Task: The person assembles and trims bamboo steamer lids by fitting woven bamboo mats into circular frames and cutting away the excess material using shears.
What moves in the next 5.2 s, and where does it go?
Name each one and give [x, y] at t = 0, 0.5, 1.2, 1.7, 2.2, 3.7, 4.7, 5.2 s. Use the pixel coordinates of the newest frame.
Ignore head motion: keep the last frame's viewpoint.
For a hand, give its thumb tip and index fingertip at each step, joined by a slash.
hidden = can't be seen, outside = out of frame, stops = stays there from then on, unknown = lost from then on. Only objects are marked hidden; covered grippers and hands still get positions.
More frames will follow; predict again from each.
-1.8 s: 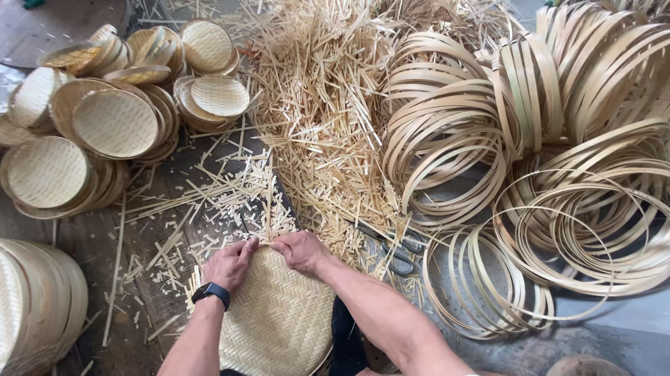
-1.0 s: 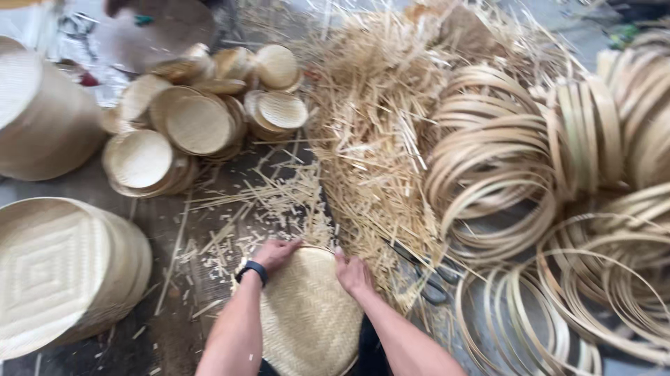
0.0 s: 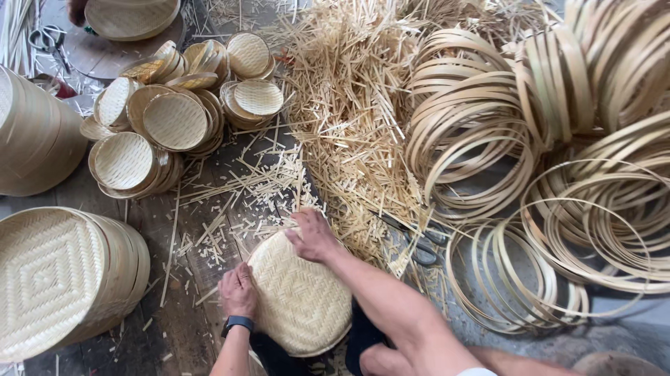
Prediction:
round woven bamboo lid: [299, 292] [303, 296] [305, 282] [316, 294] [320, 299] [304, 298] [302, 306] [299, 308]
round wooden mold: hidden hidden hidden [312, 296] [316, 304] [304, 303] [304, 310] [301, 312]
metal shears: [417, 240] [417, 240] [417, 240] [417, 240] [417, 240] [394, 249] [371, 280] [368, 278]
left hand: [243, 266]/[239, 263] [220, 322]/[206, 322] [226, 298]/[238, 306] [263, 303]/[265, 301] [336, 266]/[282, 282] [342, 312]/[316, 274] [345, 315]/[318, 277] [336, 333]/[326, 286]
right hand: [285, 232]/[292, 216] [398, 258]/[410, 244] [350, 255]/[355, 256] [363, 256]/[362, 251] [405, 272]/[416, 253] [408, 274]/[415, 251] [377, 288]/[389, 282] [369, 282]/[382, 274]

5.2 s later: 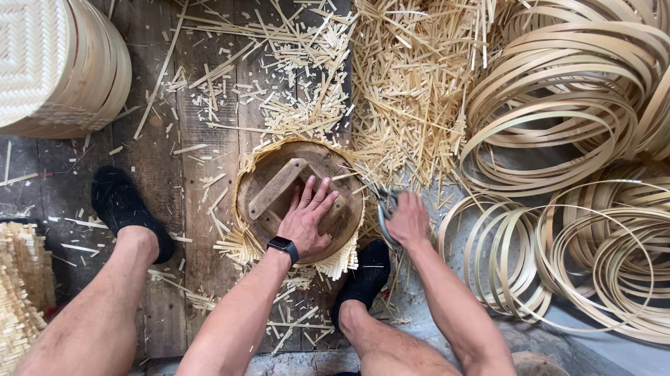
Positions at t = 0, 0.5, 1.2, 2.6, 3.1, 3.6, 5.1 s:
metal shears: [383, 201] [378, 189] [390, 191] [395, 191] [390, 191] [395, 198] [380, 178]
left hand: [326, 238]/[336, 190] [348, 208]/[306, 182] [335, 236]/[320, 187] [341, 224]/[319, 179] [328, 238]/[328, 186] [339, 206]/[303, 179] [326, 249]/[329, 200]
right hand: [381, 202]/[398, 200] [376, 195]/[396, 189] [397, 193]/[406, 195] [395, 200]/[407, 193] [393, 202]/[403, 190] [392, 197]/[408, 195] [379, 182]/[397, 175]

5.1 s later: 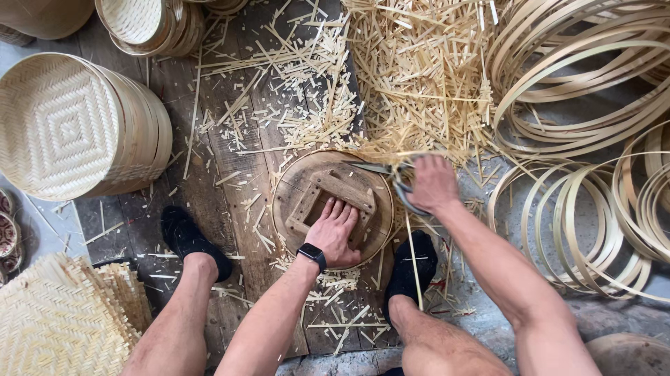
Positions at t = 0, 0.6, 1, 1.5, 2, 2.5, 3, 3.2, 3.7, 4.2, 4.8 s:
round woven bamboo lid: [333, 211] [330, 214] [332, 219] [328, 210] [326, 208] [325, 201] [329, 199] [329, 199] [329, 181] [336, 187] [332, 157]
round wooden mold: [333, 211] [330, 214] [332, 219] [328, 210] [329, 210] [325, 203] [328, 201] [328, 201] [329, 183] [337, 188] [406, 194]
metal shears: [396, 174] [386, 173] [382, 171] [446, 149] [448, 140] stops
left hand: [356, 254]/[351, 206] [332, 265]/[350, 220] [326, 264]/[351, 229] [320, 154]/[319, 162] [360, 156]/[350, 155] [280, 163]/[276, 172] [272, 195]/[271, 209] [278, 219]/[280, 225] [309, 231]/[307, 234] [298, 212]/[295, 216] [293, 184]/[289, 162]
right hand: [401, 177]/[420, 166] [407, 185]/[415, 182] [406, 176]/[411, 170] [443, 184]/[464, 165] [378, 198]/[383, 198] [376, 203]/[382, 204] [381, 202]/[385, 203] [382, 202]/[385, 203] [385, 197]/[388, 199] [367, 199]/[375, 182] [466, 166]/[412, 157]

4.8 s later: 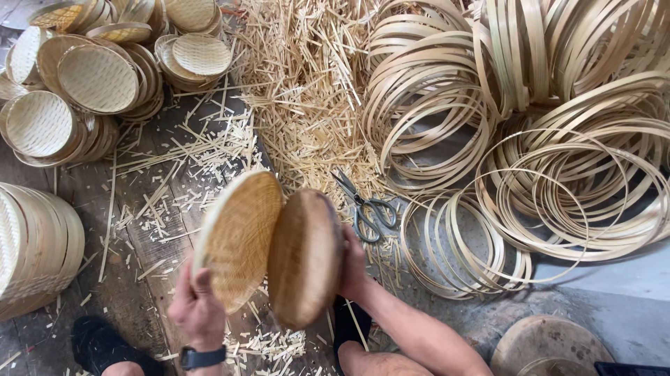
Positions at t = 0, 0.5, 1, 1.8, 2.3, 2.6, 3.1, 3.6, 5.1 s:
round woven bamboo lid: [239, 242] [207, 269] [233, 265] outside outside outside stops
round wooden mold: [306, 258] [297, 280] [265, 278] [209, 274] stops
square woven bamboo mat: outside outside outside outside outside outside outside outside [220, 278]
left hand: [202, 275]/[200, 257] [113, 276]/[132, 293] [273, 249]/[251, 237] outside outside outside outside outside [231, 347]/[236, 327]
right hand: [350, 224]/[312, 227] [323, 265]/[297, 280] [339, 283]/[341, 280] [320, 280]/[321, 276] [320, 279]/[321, 274] [321, 279]/[321, 274] [323, 270]/[324, 266] [322, 265]/[324, 264] [323, 239]/[307, 245]

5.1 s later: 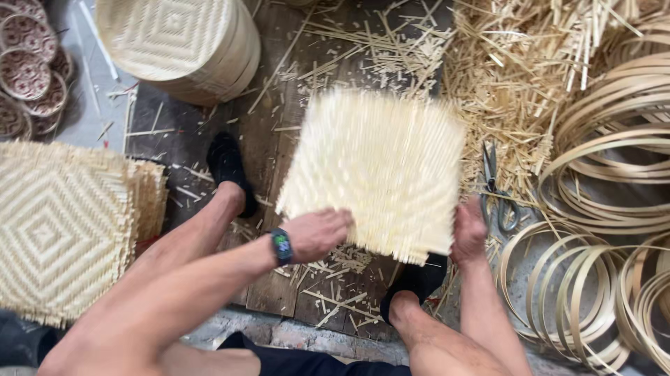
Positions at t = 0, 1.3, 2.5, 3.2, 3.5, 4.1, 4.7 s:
square woven bamboo mat: [375, 172] [410, 186] [382, 172] [378, 172] [386, 179] stops
thin bamboo hoop: hidden hidden outside outside outside [477, 184] [414, 211]
left hand: [338, 232]/[350, 220] [391, 245]/[392, 238] [355, 202]/[345, 159] [379, 217]/[372, 169] [428, 201]/[408, 155] [449, 242]/[453, 234] [307, 126]/[314, 149]
right hand: [464, 204]/[439, 198] [365, 215]/[375, 183] [380, 218]/[392, 186] outside outside [623, 142]/[574, 132] [547, 176]/[527, 154]

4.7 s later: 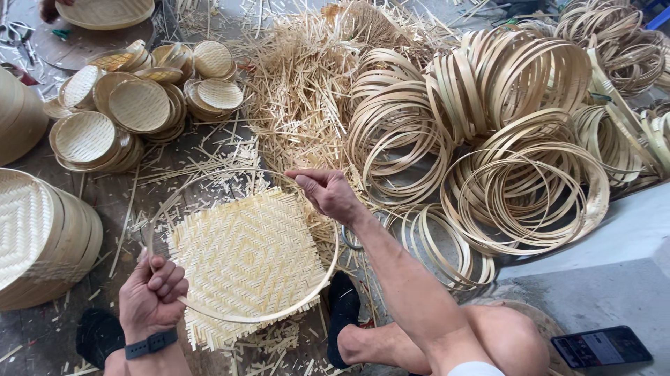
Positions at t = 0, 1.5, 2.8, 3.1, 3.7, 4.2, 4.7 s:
square woven bamboo mat: [247, 265] [247, 265] [247, 265] [247, 265] [262, 237] [253, 255] [254, 265]
thin bamboo hoop: [243, 245] [246, 262] [264, 255] [257, 256] [266, 240] [255, 253] [250, 258]
left hand: [143, 251]/[157, 263] [195, 295]/[185, 291] [213, 279]/[208, 278] [210, 276]/[204, 277] [239, 211]/[231, 193] [231, 207]/[233, 205] [235, 212]/[233, 222]
right hand: [297, 180]/[285, 177] [301, 242]/[295, 226] [311, 226]/[310, 221] [307, 225]/[308, 220] [256, 282]/[249, 271] [247, 246]/[243, 230] [250, 195]/[252, 200]

